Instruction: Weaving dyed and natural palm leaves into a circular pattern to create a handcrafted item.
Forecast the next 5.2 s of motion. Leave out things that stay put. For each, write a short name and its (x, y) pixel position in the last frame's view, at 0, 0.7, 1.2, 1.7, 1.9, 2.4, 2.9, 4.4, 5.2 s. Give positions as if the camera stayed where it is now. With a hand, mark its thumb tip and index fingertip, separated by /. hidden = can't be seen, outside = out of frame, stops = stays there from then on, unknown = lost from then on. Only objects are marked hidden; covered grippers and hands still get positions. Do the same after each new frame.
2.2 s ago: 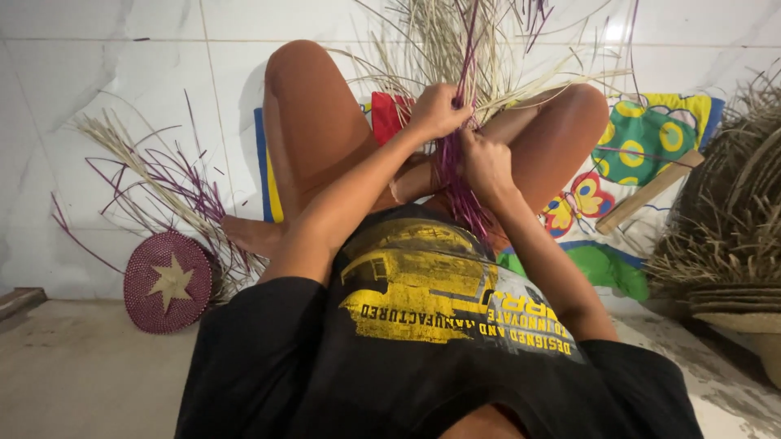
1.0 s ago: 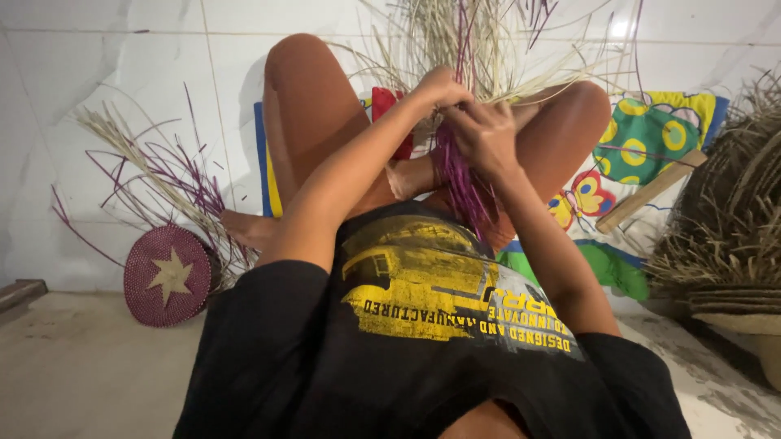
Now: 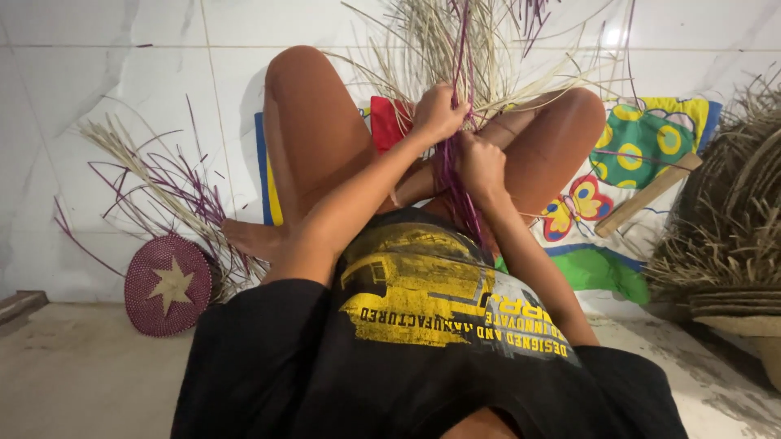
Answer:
left hand: (464, 105)/(451, 109) (467, 107)/(454, 111) (460, 89)/(464, 82) (464, 92)/(458, 96) (459, 89)/(459, 92) (434, 117)/(434, 123) (443, 113)/(427, 125) (446, 113)/(444, 117) (449, 116)/(450, 117)
right hand: (462, 147)/(465, 143) (475, 116)/(479, 121) (474, 117)/(477, 122) (476, 118)/(477, 124) (475, 118)/(478, 124) (464, 115)/(469, 107) (460, 119)/(467, 116) (458, 109)/(458, 104) (457, 118)/(451, 119)

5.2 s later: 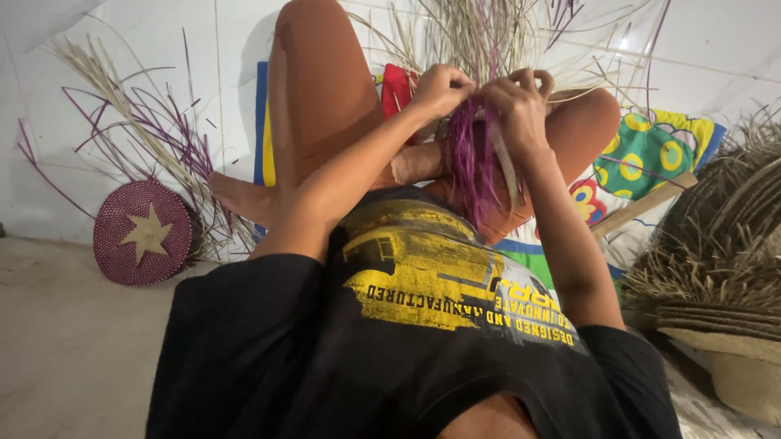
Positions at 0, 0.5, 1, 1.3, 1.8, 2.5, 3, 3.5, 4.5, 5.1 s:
right hand: (485, 95)/(479, 95) (488, 97)/(487, 94) (487, 91)/(496, 91) (489, 88)/(495, 87) (492, 103)/(484, 98) (486, 93)/(497, 89) (489, 93)/(495, 94) (495, 99)/(492, 98) (480, 134)/(480, 129) (485, 101)/(491, 81)

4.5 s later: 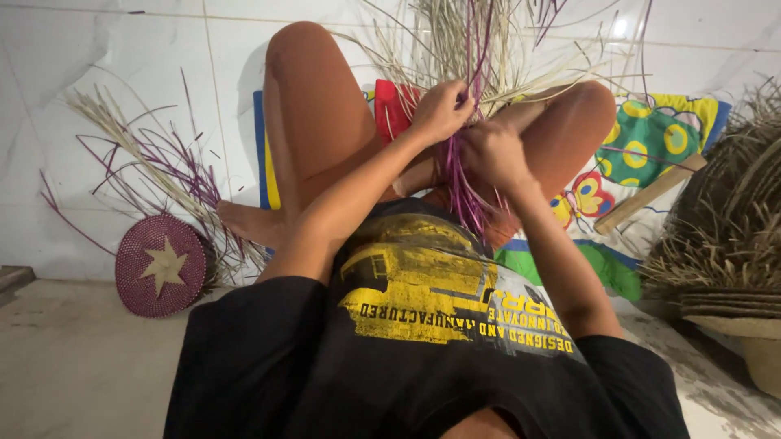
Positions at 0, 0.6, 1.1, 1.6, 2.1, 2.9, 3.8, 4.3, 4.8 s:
purple and natural palm leaf weaving: (465, 122) (465, 115) (460, 117) (463, 114) (466, 125) (471, 125) (476, 109) stops
single purple palm strand: hidden hidden hidden hidden hidden hidden (495, 9) (567, 6) (470, 133)
left hand: (468, 100)/(458, 104) (452, 106)/(448, 108) (448, 106)/(441, 111) (451, 96)/(454, 92) (476, 94)/(463, 62) (489, 107)/(464, 64) (437, 49)/outside (453, 50)/(445, 23) (466, 151)/(465, 134)
right hand: (471, 142)/(471, 137) (475, 108)/(479, 87) (467, 111)/(471, 82) (471, 94)/(469, 90) (447, 135)/(475, 137) (450, 47)/outside outside outside (471, 129)/(469, 116)

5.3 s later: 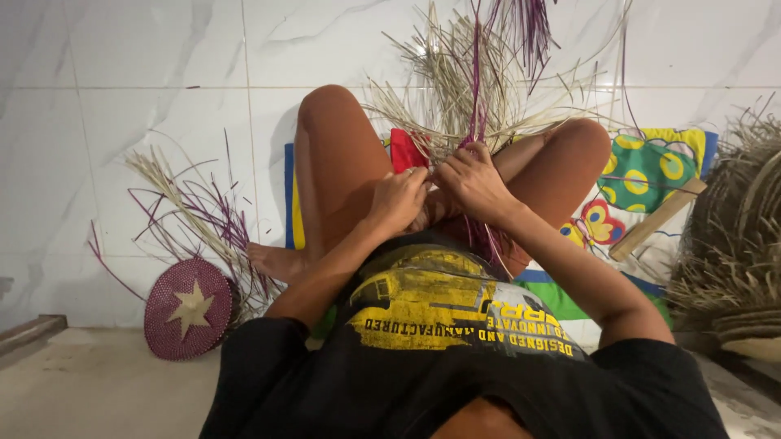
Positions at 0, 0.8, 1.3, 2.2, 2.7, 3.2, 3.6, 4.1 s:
purple and natural palm leaf weaving: (469, 141) (469, 141) (469, 141) (469, 141) (469, 141) (469, 141) (480, 158) (468, 155)
single purple palm strand: (432, 178) (550, 119) (634, 109) (668, 114) (706, 75) hidden hidden hidden
left hand: (424, 187)/(423, 184) (415, 199)/(417, 201) (401, 210)/(400, 215) (395, 208)/(395, 212) (410, 207)/(413, 208) (411, 199)/(412, 200) (475, 168)/(473, 168) (453, 163)/(451, 171)
right hand: (434, 178)/(445, 177) (635, 77)/(632, 85) (714, 70)/(717, 84) (734, 90)/(733, 114) (755, 82)/(759, 88) unknown

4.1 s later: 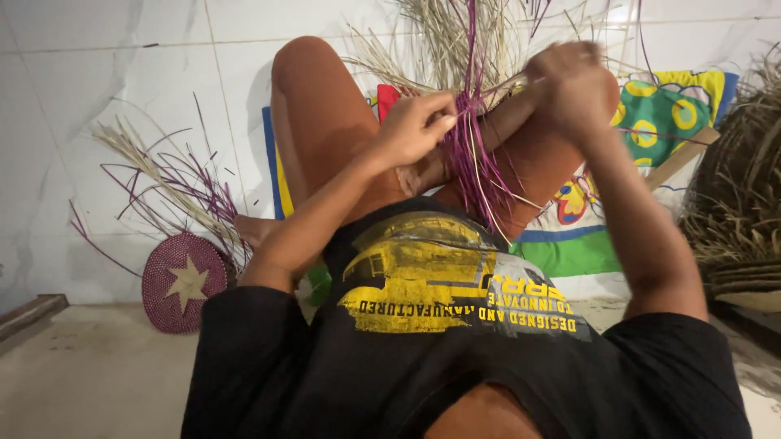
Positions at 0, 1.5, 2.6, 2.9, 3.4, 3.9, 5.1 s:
single purple palm strand: hidden (625, 28) (479, 79) (533, 56) (472, 53) hidden hidden
left hand: (449, 120)/(447, 128) (383, 140)/(384, 141) (469, 100)/(473, 95) (436, 97)/(437, 99) (361, 50)/(368, 43) (454, 81)/(450, 86) (460, 87)/(449, 90)
right hand: (537, 78)/(532, 73) (666, 22)/(658, 28) (485, 76)/(484, 70) (589, 28)/(587, 35) (564, 81)/(569, 66) (478, 91)/(482, 90) (466, 113)/(470, 108)

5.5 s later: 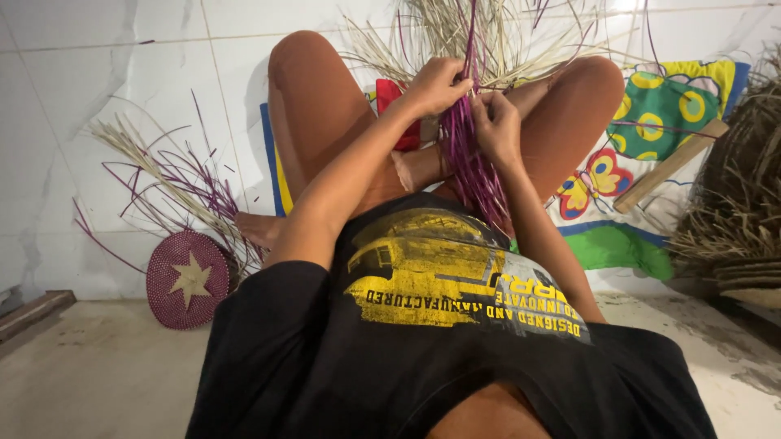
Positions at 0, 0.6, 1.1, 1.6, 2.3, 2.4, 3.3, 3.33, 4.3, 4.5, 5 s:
left hand: (466, 83)/(458, 89) (468, 84)/(461, 88) (469, 86)/(461, 91) (465, 83)/(457, 80) (465, 74)/(457, 79) (468, 74)/(460, 80) (469, 55)/(465, 37) (470, 51)/(472, 39) (438, 90)/(442, 92) (435, 92)/(442, 91) (457, 87)/(446, 94)
right hand: (475, 105)/(474, 109) (497, 67)/(497, 66) (469, 117)/(474, 113) (459, 101)/(459, 95) (466, 111)/(470, 109) (463, 115)/(466, 113) (482, 86)/(489, 97) (482, 87)/(489, 98) (469, 92)/(472, 75) (469, 92)/(472, 74) (469, 91)/(474, 85)

